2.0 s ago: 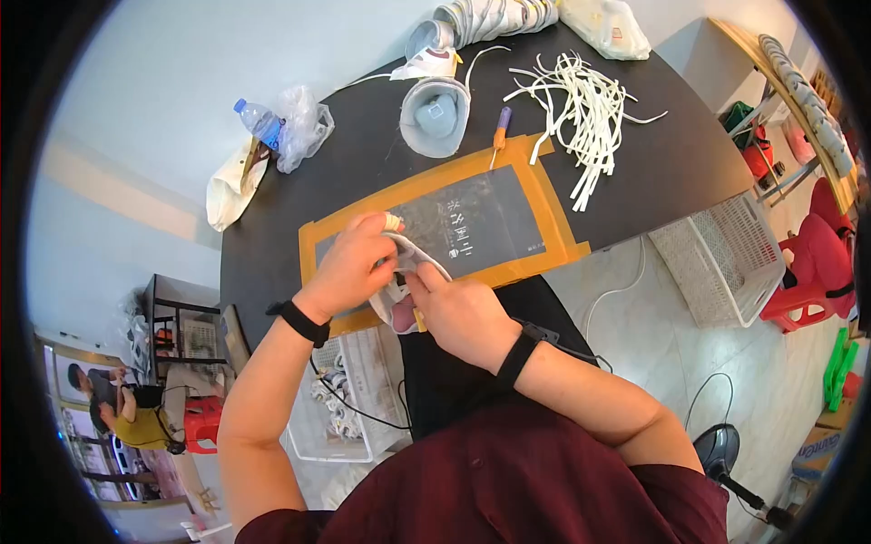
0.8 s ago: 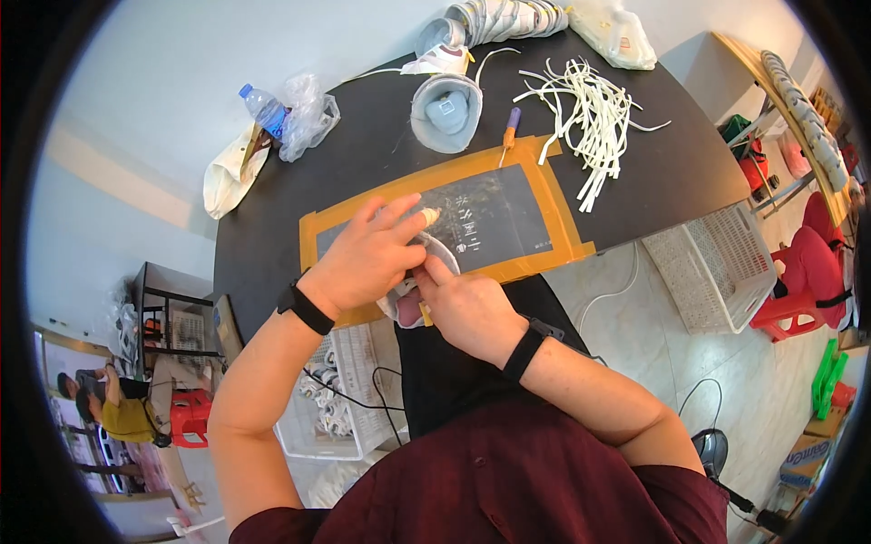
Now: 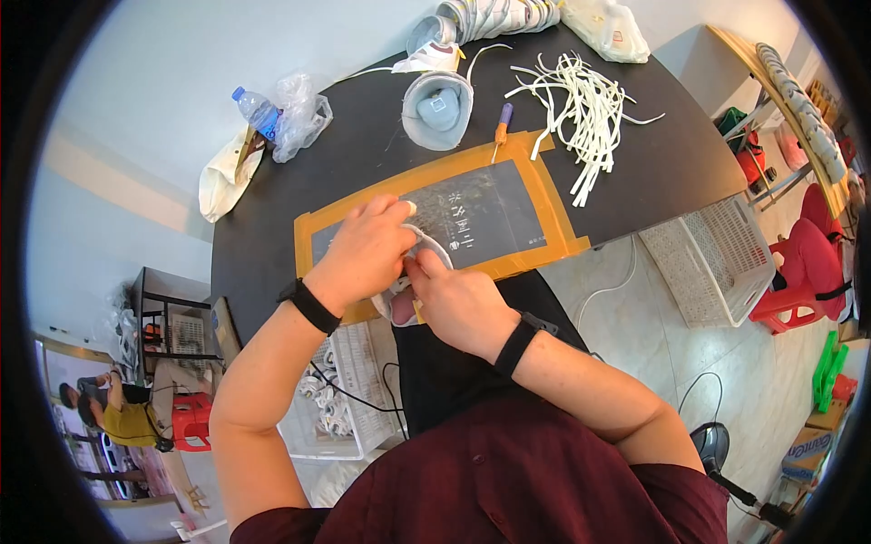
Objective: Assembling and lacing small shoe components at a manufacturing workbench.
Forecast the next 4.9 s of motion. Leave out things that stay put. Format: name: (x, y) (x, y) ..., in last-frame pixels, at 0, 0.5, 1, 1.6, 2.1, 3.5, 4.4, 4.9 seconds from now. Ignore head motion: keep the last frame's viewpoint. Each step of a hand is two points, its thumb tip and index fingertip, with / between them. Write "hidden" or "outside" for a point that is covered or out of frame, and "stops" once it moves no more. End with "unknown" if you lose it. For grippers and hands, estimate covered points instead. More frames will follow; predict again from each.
left hand: (397, 254)/(398, 250) (405, 248)/(399, 242) (387, 252)/(381, 251) (388, 248)/(382, 250) (385, 249)/(378, 250) (391, 274)/(377, 268) (386, 273)/(382, 269) (378, 271)/(375, 266)
right hand: (426, 292)/(419, 266) (424, 300)/(412, 265) (417, 291)/(411, 268) (417, 292)/(405, 260) (419, 292)/(400, 256) (432, 299)/(421, 279) (429, 304)/(413, 277) (421, 302)/(399, 277)

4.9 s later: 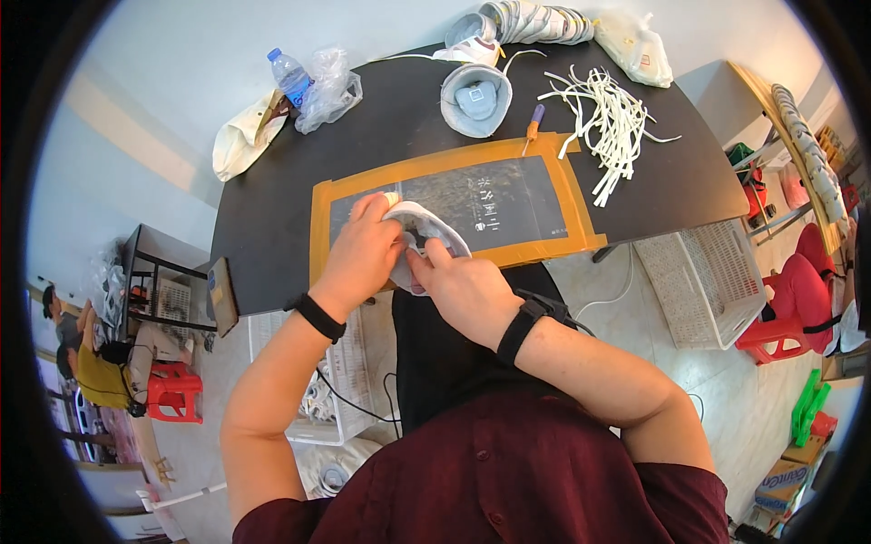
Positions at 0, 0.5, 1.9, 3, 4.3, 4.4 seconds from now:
left hand: (398, 245)/(395, 239) (396, 251)/(395, 238) (395, 238)/(399, 231) (401, 229)/(398, 227) (404, 224)/(402, 221) (403, 222)/(398, 218)

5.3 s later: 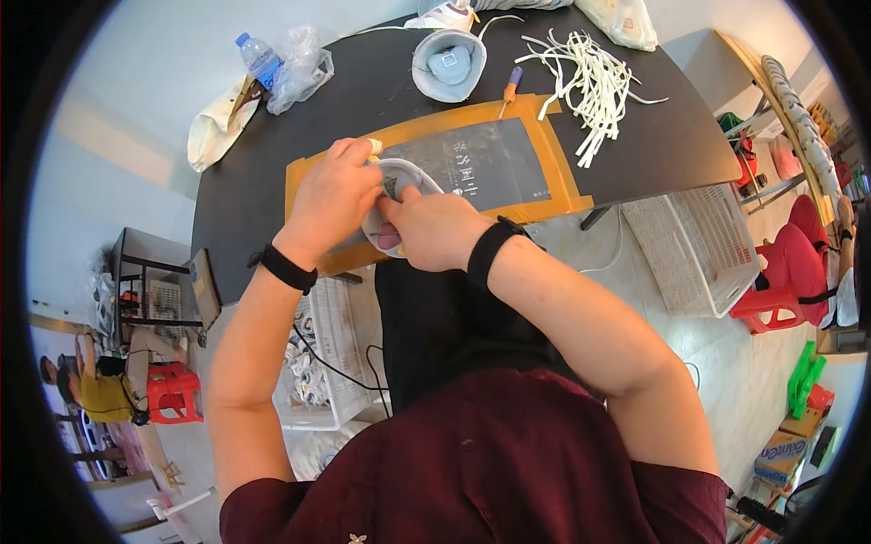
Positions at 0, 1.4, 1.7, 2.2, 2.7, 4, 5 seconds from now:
white and pink small shoe upper: (395, 201) (432, 340) (455, 318) (454, 330) (444, 333) (439, 307) hidden
left hand: (373, 187)/(370, 185) (400, 296)/(413, 306) (381, 338)/(408, 291) (405, 290)/(417, 295) (408, 299)/(419, 293) (453, 356)/(412, 289) (289, 353)/(269, 336)
right hand: (410, 236)/(389, 202) (493, 336)/(472, 310) (496, 344)/(487, 329) (487, 354)/(466, 346) (476, 349)/(450, 321) (460, 310)/(442, 307) (465, 308)/(452, 299)

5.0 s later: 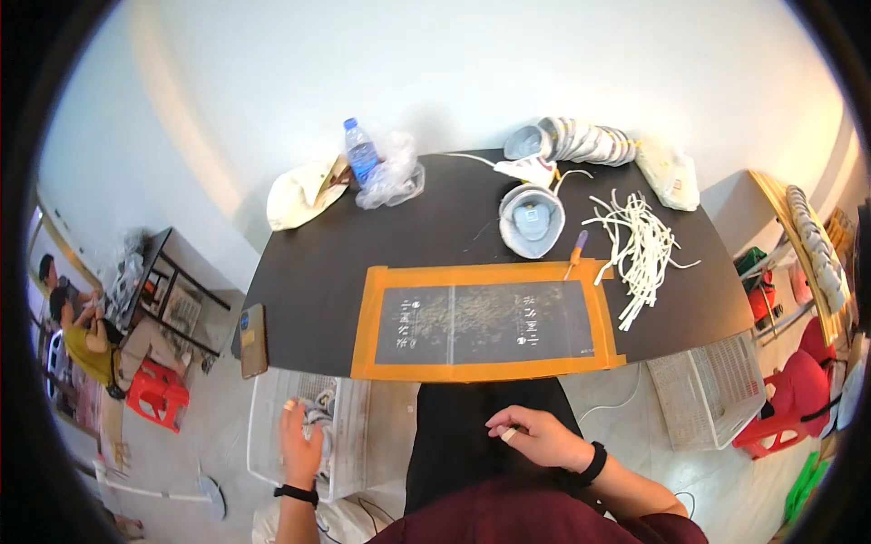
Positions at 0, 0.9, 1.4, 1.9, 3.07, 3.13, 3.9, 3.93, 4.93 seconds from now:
white and pink small shoe upper: (531, 220) (525, 214) (482, 234) (472, 389) (475, 362) (475, 363) (484, 371) (485, 371) (470, 371)
left hand: (316, 428)/(301, 407) (528, 285)/(533, 254) (429, 237)/(443, 208) (465, 356)/(483, 342) (465, 380)/(467, 365) (465, 381)/(467, 367) (465, 407)/(477, 379) (466, 406)/(478, 381) (442, 385)/(448, 363)
right hand: (501, 431)/(491, 422) (531, 390)/(527, 355) (535, 389)/(534, 358) (493, 404)/(498, 332) (501, 389)/(506, 385) (497, 389)/(499, 387) (494, 405)/(494, 393) (493, 404)/(493, 393) (597, 278)/(589, 268)

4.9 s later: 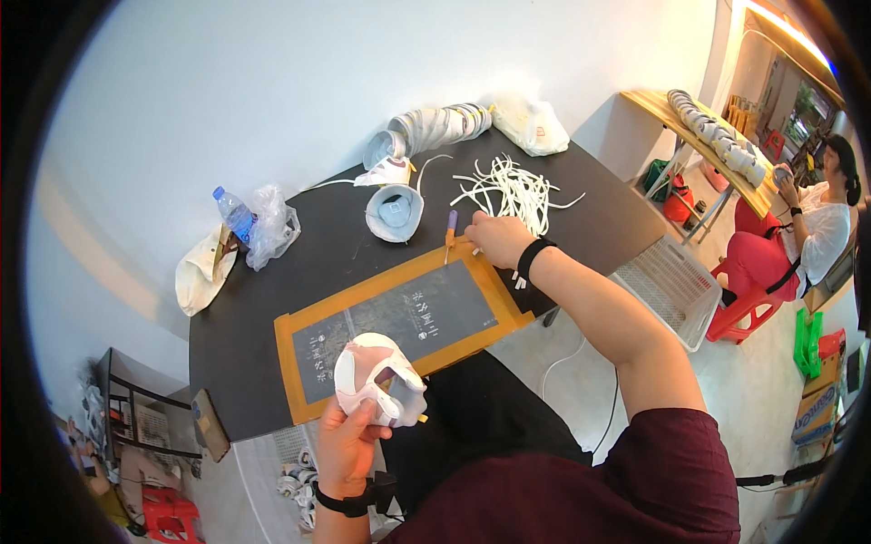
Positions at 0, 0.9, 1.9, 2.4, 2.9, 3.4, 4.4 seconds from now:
white and pink small shoe upper: (378, 381) (377, 366) (364, 356) (366, 362) (357, 349) (365, 358) (359, 350)
white shoelace: hidden (422, 337) (401, 349) (410, 346) (410, 310) (416, 303) (403, 287)
left hand: (365, 402)/(363, 380) (383, 383)/(378, 372) (372, 378)/(365, 368) (374, 379)/(369, 375) (356, 356)/(360, 361) (354, 356)/(361, 354) (346, 352)/(355, 351)
right hand: (485, 248)/(474, 242) (399, 371)/(401, 368) (397, 379)/(397, 376) (407, 385)/(399, 379) (377, 361)/(366, 349) (357, 352)/(362, 351) (368, 345)/(363, 342)

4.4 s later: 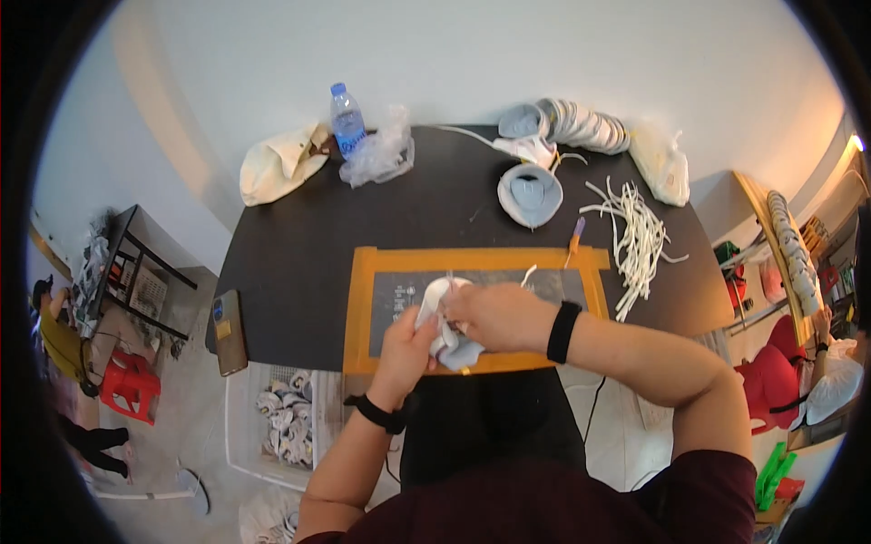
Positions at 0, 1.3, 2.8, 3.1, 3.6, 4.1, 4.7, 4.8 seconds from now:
white and pink small shoe upper: (448, 324) (456, 335) (501, 401) (483, 392) (488, 391) (486, 380) (490, 394) (491, 399)
white shoelace: (523, 280) (461, 327) (528, 367) (503, 394) (463, 385) (506, 375) (478, 393) (486, 390)
green-handled lacing awl: hidden hidden (580, 304) (547, 378) (545, 410) (504, 408) (518, 420) (521, 421)
left hand: (433, 320)/(441, 321) (434, 331)/(440, 330) (473, 435)/(498, 431) (462, 428)/(483, 418) (465, 435)/(481, 420) (470, 416)/(480, 416) (465, 438)/(479, 436) (468, 441)/(482, 438)
right hand: (463, 323)/(455, 317) (496, 324)/(484, 310) (553, 320)/(549, 313) (530, 379)/(523, 368) (548, 393)/(539, 387) (512, 418)/(497, 400) (512, 426)/(506, 415) (513, 427)/(511, 416)

